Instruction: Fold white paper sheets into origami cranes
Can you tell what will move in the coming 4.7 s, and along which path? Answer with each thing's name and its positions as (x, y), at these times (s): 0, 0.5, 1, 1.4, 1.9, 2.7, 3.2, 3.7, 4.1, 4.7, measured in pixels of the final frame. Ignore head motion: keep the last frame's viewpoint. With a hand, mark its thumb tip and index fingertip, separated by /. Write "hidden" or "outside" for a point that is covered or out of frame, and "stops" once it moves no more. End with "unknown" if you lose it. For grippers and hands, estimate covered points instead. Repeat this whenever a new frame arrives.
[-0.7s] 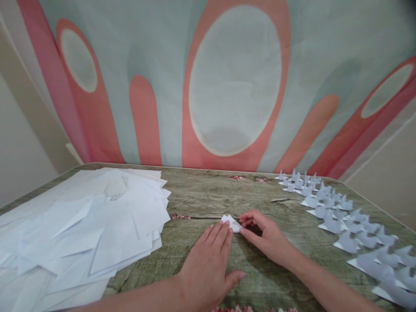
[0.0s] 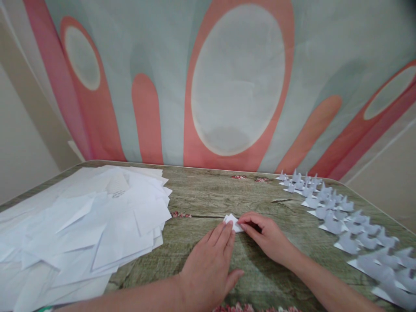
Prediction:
left hand: (245, 271)/(237, 234) (245, 271)/(238, 234) (243, 272)/(239, 234) (235, 260)/(240, 234) (238, 259)/(238, 234) (224, 247)/(231, 240) (224, 239)/(230, 236) (224, 240)/(227, 237) (223, 240)/(227, 237) (235, 248)/(236, 231)
right hand: (243, 225)/(238, 227) (245, 230)/(239, 225) (246, 228)/(241, 228) (244, 227)/(238, 229) (242, 226)/(237, 228) (245, 240)/(236, 228) (243, 231)/(237, 229) stops

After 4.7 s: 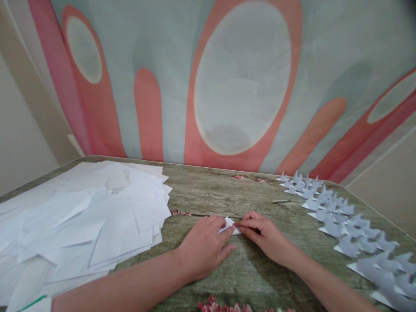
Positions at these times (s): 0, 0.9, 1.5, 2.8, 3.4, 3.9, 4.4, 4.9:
right hand: (240, 229)/(232, 227) (241, 229)/(233, 226) (241, 227)/(234, 224) (247, 235)/(233, 230) (246, 238)/(230, 232) (244, 239)/(230, 234) (246, 240)/(238, 235) (257, 237)/(251, 235)

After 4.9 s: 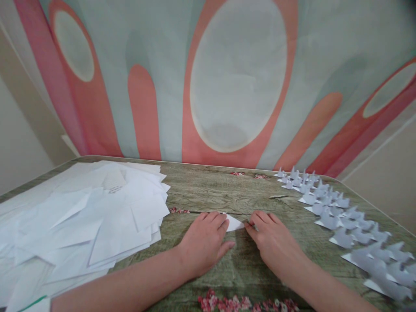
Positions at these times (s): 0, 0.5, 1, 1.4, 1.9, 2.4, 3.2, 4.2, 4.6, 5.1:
left hand: (233, 244)/(231, 225) (234, 243)/(231, 225) (235, 247)/(235, 231) (229, 250)/(224, 234) (221, 256)/(216, 247) (224, 257)/(220, 248) (227, 252)/(220, 249) (222, 233)/(222, 225) (223, 229)/(225, 219) (223, 229)/(224, 223)
right hand: (255, 232)/(249, 230) (244, 234)/(236, 227) (244, 236)/(236, 227) (243, 235)/(237, 227) (249, 234)/(241, 226) (253, 232)/(246, 227) (243, 225)/(239, 220) (241, 228)/(240, 226) (241, 227)/(239, 220) (241, 231)/(237, 218)

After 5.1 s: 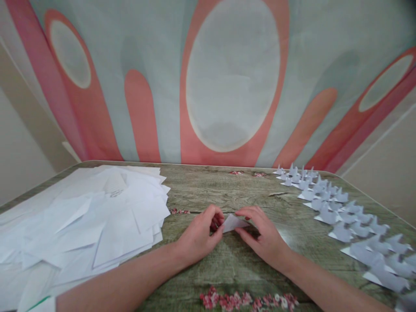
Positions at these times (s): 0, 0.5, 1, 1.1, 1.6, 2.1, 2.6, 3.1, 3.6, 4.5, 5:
small folded white paper: (233, 223) (231, 227) (230, 228) (230, 227) (227, 221) (226, 218) stops
left hand: (223, 228)/(224, 223) (224, 231)/(228, 231) (224, 227)/(234, 225) (223, 225)/(234, 223) (218, 218)/(227, 211) (218, 223)/(227, 210) (216, 224)/(229, 211) (219, 226)/(231, 225) (227, 229)/(230, 230) (222, 225)/(228, 218) (245, 268)/(236, 227)
right hand: (241, 230)/(236, 217) (241, 229)/(241, 229) (240, 233)/(238, 237) (241, 233)/(238, 236) (242, 233)/(237, 237) (240, 232)/(231, 231) (241, 231)/(232, 230) (242, 230)/(234, 231) (242, 226)/(236, 228) (237, 215)/(236, 220) (237, 217)/(235, 218)

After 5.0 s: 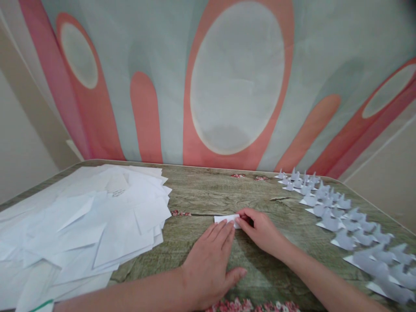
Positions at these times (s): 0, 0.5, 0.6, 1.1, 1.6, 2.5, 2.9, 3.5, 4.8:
right hand: (239, 221)/(236, 221) (236, 214)/(233, 218) (235, 215)/(233, 219) (235, 217)/(234, 220) (236, 217)/(235, 221) (240, 213)/(239, 219) (242, 213)/(239, 221) (240, 217)/(238, 220) (242, 235)/(232, 236)

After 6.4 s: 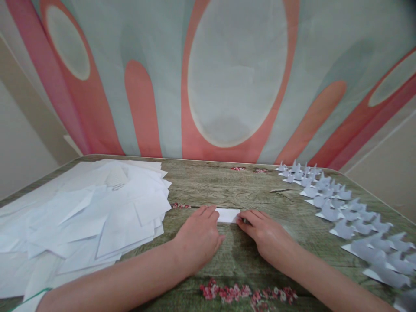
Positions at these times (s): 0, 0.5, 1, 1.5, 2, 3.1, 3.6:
small folded white paper: (228, 215) (229, 214) (233, 212) (232, 220) (231, 223) (233, 215) (233, 213)
left hand: (224, 237)/(218, 224) (224, 236)/(221, 227) (223, 224)/(224, 208) (224, 223)/(227, 222) (226, 222)/(229, 224) (224, 218)/(227, 215) (223, 215)/(225, 206)
right hand: (247, 229)/(237, 225) (241, 220)/(237, 207) (241, 223)/(239, 216) (241, 225)/(239, 218) (241, 224)/(235, 227) (244, 222)/(238, 209) (246, 222)/(237, 209)

